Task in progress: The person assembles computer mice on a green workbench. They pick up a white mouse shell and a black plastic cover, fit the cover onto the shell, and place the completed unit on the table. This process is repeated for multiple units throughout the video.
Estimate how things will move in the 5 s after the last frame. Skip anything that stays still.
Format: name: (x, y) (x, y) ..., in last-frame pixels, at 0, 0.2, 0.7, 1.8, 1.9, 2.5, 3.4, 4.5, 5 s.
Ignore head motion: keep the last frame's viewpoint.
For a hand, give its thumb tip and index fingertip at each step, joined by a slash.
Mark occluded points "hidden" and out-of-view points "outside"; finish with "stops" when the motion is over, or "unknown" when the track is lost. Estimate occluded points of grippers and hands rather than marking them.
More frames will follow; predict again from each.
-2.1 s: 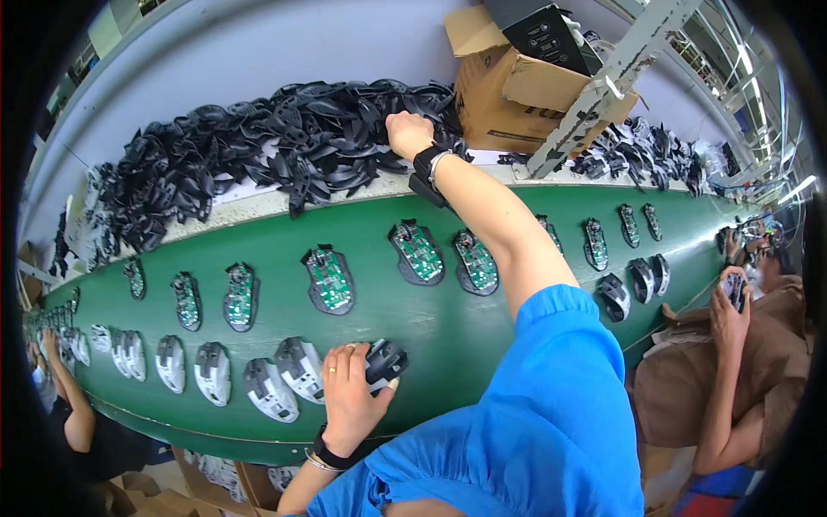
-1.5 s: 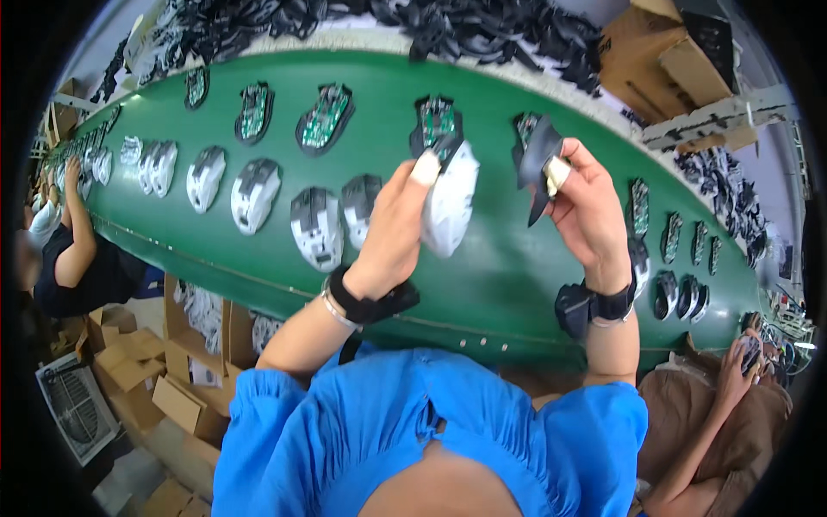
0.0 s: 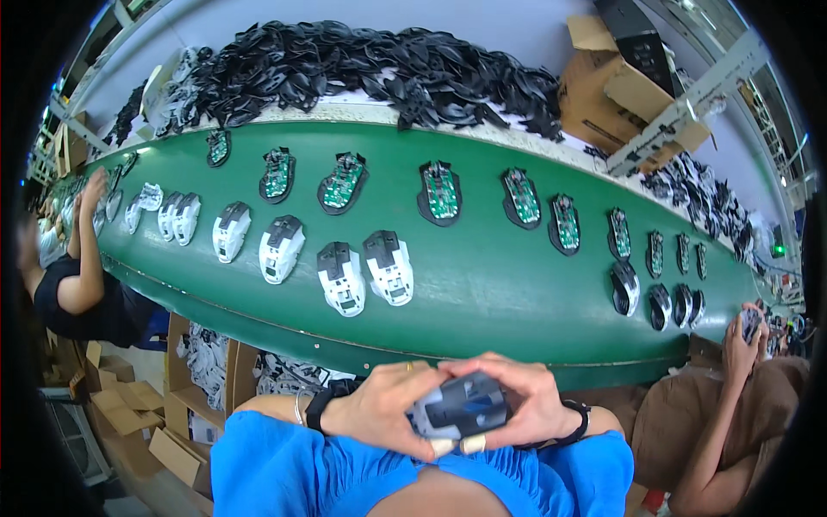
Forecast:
white mouse shell: (459, 407) (466, 278) (390, 275) (413, 272) (414, 273) (418, 280) (459, 314) (574, 291) (574, 291)
white mouse shell: (341, 278) (341, 278) (341, 278) (341, 278) (341, 278) (341, 278) (341, 278) (316, 241) (309, 246)
black plastic side cover: (468, 430) (456, 304) hidden (397, 295) (399, 297) (383, 294) hidden hidden hidden
black plastic side cover: hidden hidden (403, 109) (482, 271) (470, 275) (423, 291) (452, 337) hidden hidden
black plastic side cover: hidden hidden hidden hidden hidden hidden hidden (439, 108) (457, 292)
left hand: (445, 441)/(453, 376) (422, 313)/(445, 238) (384, 263)/(407, 244) (380, 243)/(420, 242) (380, 241)/(421, 239) (427, 306)/(417, 250) (432, 349)/(437, 297) (374, 282)/(343, 228) (382, 286)/(376, 236)
right hand: (467, 445)/(454, 367) (455, 325)/(456, 253) (416, 105)/(399, 104) (485, 277)/(491, 258) (472, 284)/(481, 261) (439, 325)/(463, 247) (458, 348)/(457, 288) (434, 100)/(438, 100) (467, 282)/(483, 265)

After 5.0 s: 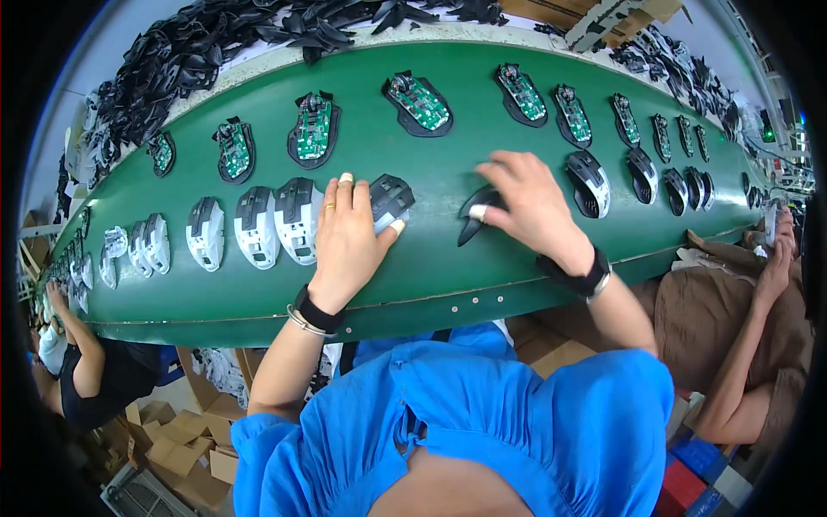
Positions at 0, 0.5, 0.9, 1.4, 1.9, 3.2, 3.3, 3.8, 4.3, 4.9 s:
white mouse shell: (386, 206) (369, 209) (409, 192) (535, 118) (598, 131) (620, 107) (622, 111) (665, 152) (643, 105) (366, 224)
black plastic side cover: (476, 213) (468, 182) (451, 171) (569, 119) (623, 137) (640, 111) (632, 126) (656, 183) (640, 129) (483, 151)
left hand: (390, 229)/(368, 178) (361, 177)/(373, 167) (383, 135)/(422, 145) (537, 76)/(542, 96) (616, 101)/(604, 115) (615, 153)/(609, 102) (602, 157)/(611, 102) (635, 190)/(645, 122) (588, 78)/(592, 76) (380, 240)/(396, 196)
right hand: (484, 200)/(495, 177) (470, 181)/(474, 175) (455, 188)/(454, 163) (570, 132)/(573, 120) (624, 151)/(624, 142) (637, 128)/(631, 114) (635, 138)/(626, 118) (664, 192)/(663, 110) (612, 134)/(640, 76) outside

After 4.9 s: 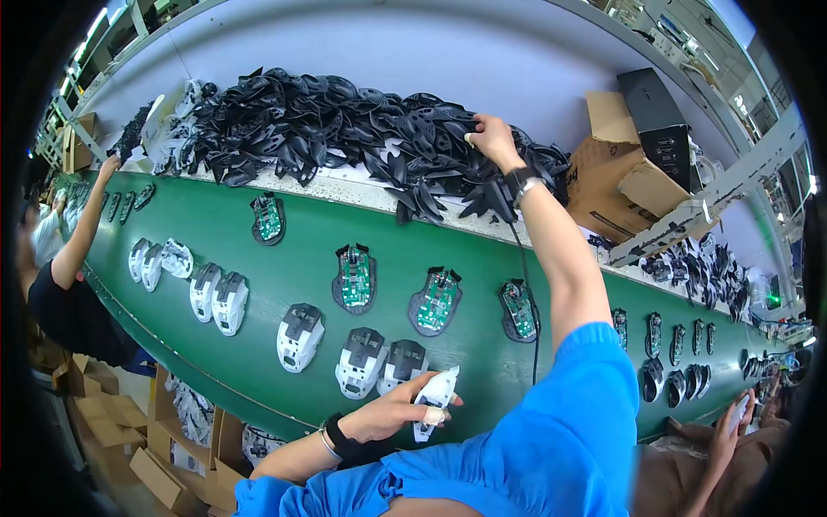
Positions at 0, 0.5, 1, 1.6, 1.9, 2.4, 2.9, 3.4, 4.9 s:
white mouse shell: (435, 401) (436, 344) (584, 353) (618, 357) (625, 354) (629, 347) (635, 342) (641, 353) (610, 385)
black plastic side cover: (544, 386) (428, 383) (567, 371) (603, 369) (612, 363) hidden hidden hidden hidden
black plastic side cover: (473, 129) (543, 180) (621, 366) (632, 363) (643, 364) (644, 351) (642, 353) (642, 370) hidden
left hand: (442, 415)/(456, 378) (439, 338)/(456, 318) (596, 317)/(608, 335) (637, 324)/(636, 346) (646, 318)/(640, 342) (648, 351)/(639, 332) (633, 360)/(648, 324) (641, 379)/(656, 340) outside
right hand: (470, 138)/(475, 123) (547, 190)/(548, 180) (620, 379)/(634, 362) (630, 372)/(648, 371) (640, 374)/(654, 373) (640, 368)/(651, 368) (636, 374)/(646, 349) (659, 370)/(661, 337) (588, 405)/(624, 386)

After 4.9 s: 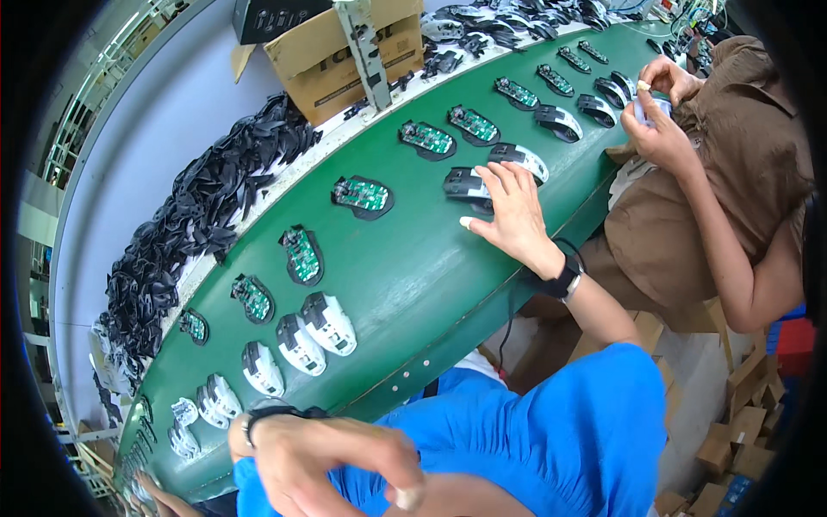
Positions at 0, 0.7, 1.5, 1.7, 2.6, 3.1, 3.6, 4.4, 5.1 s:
white mouse shell: (328, 323) (356, 310) (320, 354) (317, 353) (312, 312) (305, 294) (332, 323) (296, 343) (283, 336)
white mouse shell: (300, 344) (298, 338) (263, 376) stops
black plastic side cover: hidden (261, 182) (367, 308) (353, 307) (280, 326) (279, 308) (315, 353) (278, 368) (257, 376)
left hand: outside (360, 320)/(326, 291) (323, 371)/(289, 339) (320, 371)/(285, 343) (251, 323)/(265, 313) (295, 347)/(272, 315) (321, 381)/(279, 326) (248, 350)/(264, 326) (220, 347)/(250, 328)
right hand: (469, 223)/(481, 175) (276, 193)/(265, 178) (365, 304)/(364, 293) (348, 297)/(340, 277) (296, 344)/(290, 322) (285, 331)/(277, 306) (315, 369)/(285, 311) (174, 248)/(170, 230) (245, 315)/(215, 329)

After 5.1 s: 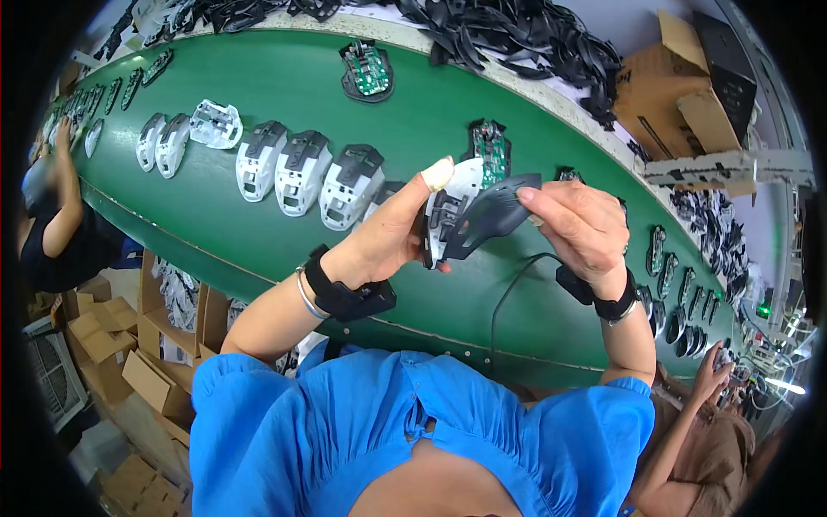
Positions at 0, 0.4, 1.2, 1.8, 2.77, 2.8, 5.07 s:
white mouse shell: (450, 211) (469, 247) (484, 241) (527, 279) (548, 278) (564, 278) (612, 299)
white mouse shell: (385, 203) (385, 203) (385, 203) (385, 203) (385, 203) (385, 203) (479, 227)
black plastic side cover: (425, 235) (440, 271) hidden hidden hidden hidden hidden
black plastic side cover: (491, 215) (482, 249) (487, 271) (527, 318) hidden hidden hidden
left hand: (441, 164)/(475, 187) (475, 195)/(495, 209) (487, 267)/(492, 210) (517, 312)/(551, 235) (494, 325)/(540, 257) (498, 351)/(551, 272) (469, 186)/(474, 183)
right hand: (541, 207)/(528, 184) (531, 238)/(517, 222) (512, 260)/(503, 214) (551, 308)/(569, 243) (533, 308)/(562, 273) (550, 303)/(583, 276) (519, 263)/(536, 232)

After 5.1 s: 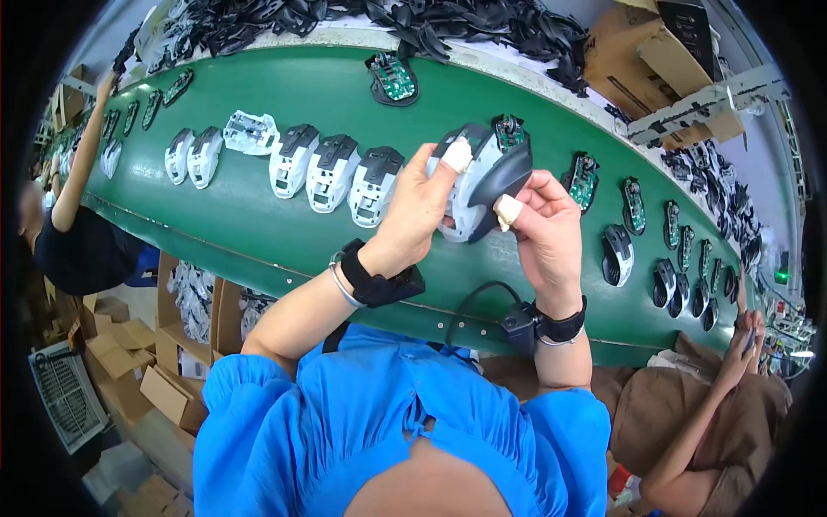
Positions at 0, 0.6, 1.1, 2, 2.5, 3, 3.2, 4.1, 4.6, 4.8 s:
white mouse shell: (468, 182) (473, 183) (469, 167) (434, 184) (440, 234) (435, 244) (424, 234) (349, 201) (345, 205) (354, 203)
black plastic side cover: (501, 181) (504, 185) (502, 171) (436, 213) hidden hidden hidden hidden hidden hidden
black plastic side cover: hidden hidden hidden hidden hidden hidden (450, 16) (456, 101) (446, 205) (444, 205)
left hand: (453, 147)/(461, 150) (462, 147)/(471, 146) (479, 216)/(460, 153) (397, 167)/(442, 157) (444, 248)/(460, 208) (438, 255)/(452, 219) (430, 239)/(439, 205) (345, 197)/(368, 173) (336, 188)/(368, 185) (328, 174)/(371, 182)
right hand: (505, 204)/(517, 177) (497, 208)/(518, 178) (486, 192)/(491, 153) (429, 245)/(412, 173) (448, 50)/(427, 48) (432, 18)/(442, 12) (458, 3)/(464, 6) (457, 110)/(466, 98) (486, 171)/(489, 161) (462, 201)/(471, 203)

